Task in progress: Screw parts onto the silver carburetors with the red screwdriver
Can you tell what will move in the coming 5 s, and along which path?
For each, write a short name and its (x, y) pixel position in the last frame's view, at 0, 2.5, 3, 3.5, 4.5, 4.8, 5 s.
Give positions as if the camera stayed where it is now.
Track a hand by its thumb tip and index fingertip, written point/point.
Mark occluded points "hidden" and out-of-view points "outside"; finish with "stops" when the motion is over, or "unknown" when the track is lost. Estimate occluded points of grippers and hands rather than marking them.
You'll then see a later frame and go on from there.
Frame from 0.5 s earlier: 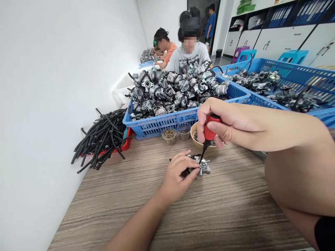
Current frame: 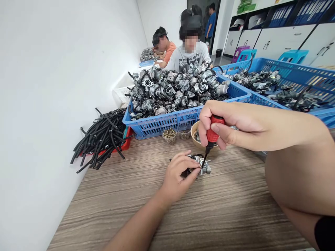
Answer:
red-handled screwdriver: (211, 138) hidden hidden hidden (221, 174) (247, 187) (244, 195)
silver carburetor with black hoses: (198, 166) (198, 166) (198, 166) (199, 166) (204, 173) stops
left hand: (200, 169)/(201, 169) (201, 169)/(201, 170) (201, 169)/(201, 170) (201, 169)/(201, 170) (213, 179)/(211, 177) (215, 187)/(214, 176) (215, 185)/(213, 173)

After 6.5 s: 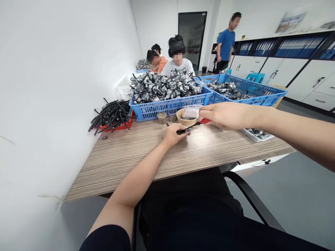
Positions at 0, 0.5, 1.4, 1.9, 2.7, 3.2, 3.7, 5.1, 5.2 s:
red-handled screwdriver: (202, 122) (196, 111) (200, 118) (201, 121) (231, 143) (199, 142) (196, 139) (200, 140) (200, 139)
silver carburetor with black hoses: (183, 130) (182, 131) (181, 132) (179, 129) (186, 137) stops
left hand: (189, 132)/(186, 130) (189, 132)/(186, 130) (188, 134)/(186, 130) (181, 137)/(183, 124) (189, 143)/(184, 130) (189, 148)/(177, 131) (178, 150)/(176, 144) (180, 151)/(180, 149) (180, 151)/(180, 149)
right hand: (209, 122)/(206, 123) (198, 114)/(195, 114) (204, 122)/(199, 119) (204, 125)/(198, 123) (220, 136)/(220, 139) (190, 139)/(191, 134) (186, 134)/(186, 130) (189, 134)/(191, 131) (190, 134)/(191, 131)

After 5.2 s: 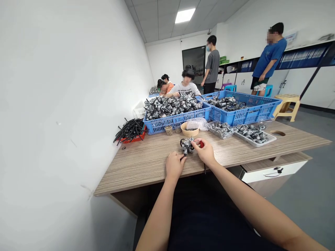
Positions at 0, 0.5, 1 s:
left hand: (185, 157)/(185, 156) (182, 156)/(184, 153) (178, 153)/(179, 151)

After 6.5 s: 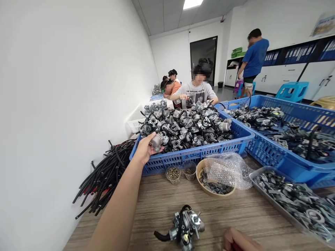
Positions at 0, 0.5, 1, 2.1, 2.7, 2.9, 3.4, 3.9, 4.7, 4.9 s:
red-handled screwdriver: hidden hidden outside outside (220, 228) (219, 228) (224, 226) (225, 229) (227, 223) (224, 220)
silver carburetor with black hoses: (186, 227) (186, 227) (186, 227) (186, 225) (194, 224) (198, 229) (200, 232) stops
silver carburetor: (157, 142) (146, 143) (137, 144) (142, 151) hidden hidden hidden hidden hidden hidden
left hand: (156, 132)/(157, 137) (141, 132)/(148, 136) (130, 139)/(143, 135) outside/(187, 225) outside/(194, 224) outside/(194, 224) outside/(191, 234) outside/(193, 237) outside/(195, 238) outside/(195, 236)

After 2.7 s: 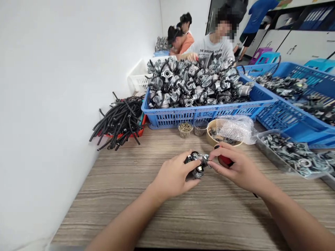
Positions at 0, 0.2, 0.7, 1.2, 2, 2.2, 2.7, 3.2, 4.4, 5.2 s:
red-handled screwdriver: (227, 162) (228, 162) (230, 162) (232, 163) (232, 160) (230, 159) (256, 158) (314, 155) (254, 137) (275, 136)
silver carburetor with black hoses: (197, 164) (200, 166) (202, 168) (203, 168) (203, 168) (203, 168) (204, 168) (203, 168) (201, 167) (201, 166)
left hand: (197, 181)/(200, 162) (201, 180)/(202, 161) (203, 179)/(199, 166) (203, 180)/(200, 168) (203, 181)/(202, 169) (204, 181)/(202, 168) (205, 187)/(203, 169) (202, 183)/(202, 169) (195, 177)/(199, 168) (197, 177)/(199, 167)
right hand: (209, 161)/(209, 160) (212, 163)/(211, 161) (217, 167)/(213, 164) (219, 175)/(213, 168) (220, 168)/(215, 167) (218, 168)/(213, 165) (251, 153)/(244, 152) outside (281, 123)/(267, 147) (332, 105)/(289, 140)

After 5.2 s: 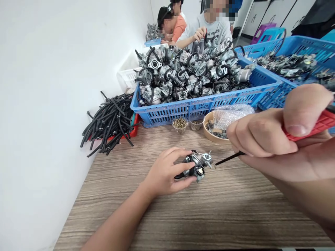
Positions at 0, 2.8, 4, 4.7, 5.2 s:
red-handled screwdriver: (280, 137) (270, 188) (289, 206) (236, 173) (232, 162)
left hand: (193, 177)/(195, 166) (204, 185)/(205, 184) (200, 182)/(203, 181) (194, 174)/(194, 175) (187, 169)/(188, 169)

